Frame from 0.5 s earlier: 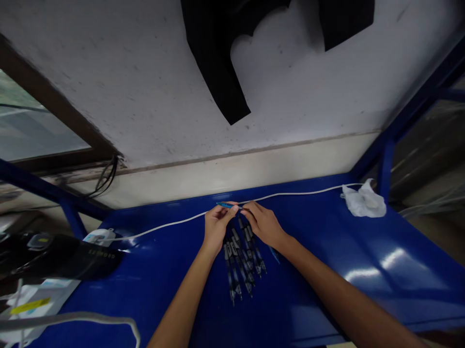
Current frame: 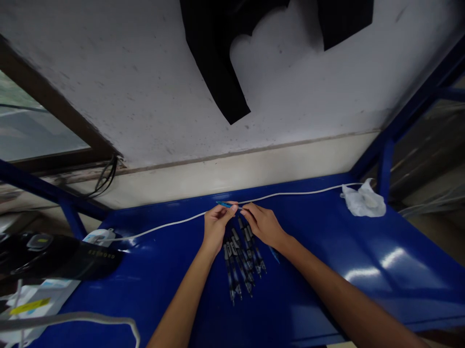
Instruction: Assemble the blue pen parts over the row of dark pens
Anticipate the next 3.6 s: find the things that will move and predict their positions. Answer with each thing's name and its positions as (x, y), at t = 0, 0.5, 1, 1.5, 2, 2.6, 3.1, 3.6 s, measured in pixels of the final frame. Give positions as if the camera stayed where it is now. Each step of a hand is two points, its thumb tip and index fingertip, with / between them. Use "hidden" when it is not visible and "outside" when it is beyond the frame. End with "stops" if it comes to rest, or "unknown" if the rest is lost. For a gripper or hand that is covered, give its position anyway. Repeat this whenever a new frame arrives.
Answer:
blue pen: (235, 208) (234, 208) (235, 208) (254, 199) (282, 204) (281, 204) (267, 199) (260, 228)
left hand: (237, 207)/(236, 204) (237, 206)/(236, 204) (235, 206)/(238, 206) (236, 205)/(240, 203) (231, 203)/(235, 205) (240, 208)/(241, 221) (242, 210)/(245, 217) (243, 213)/(246, 221)
right hand: (243, 213)/(241, 213) (243, 213)/(241, 212) (243, 212)/(241, 218) (263, 190)/(265, 195) (288, 184)/(290, 198) (291, 188)/(292, 199) (279, 184)/(282, 196) (267, 240)/(261, 230)

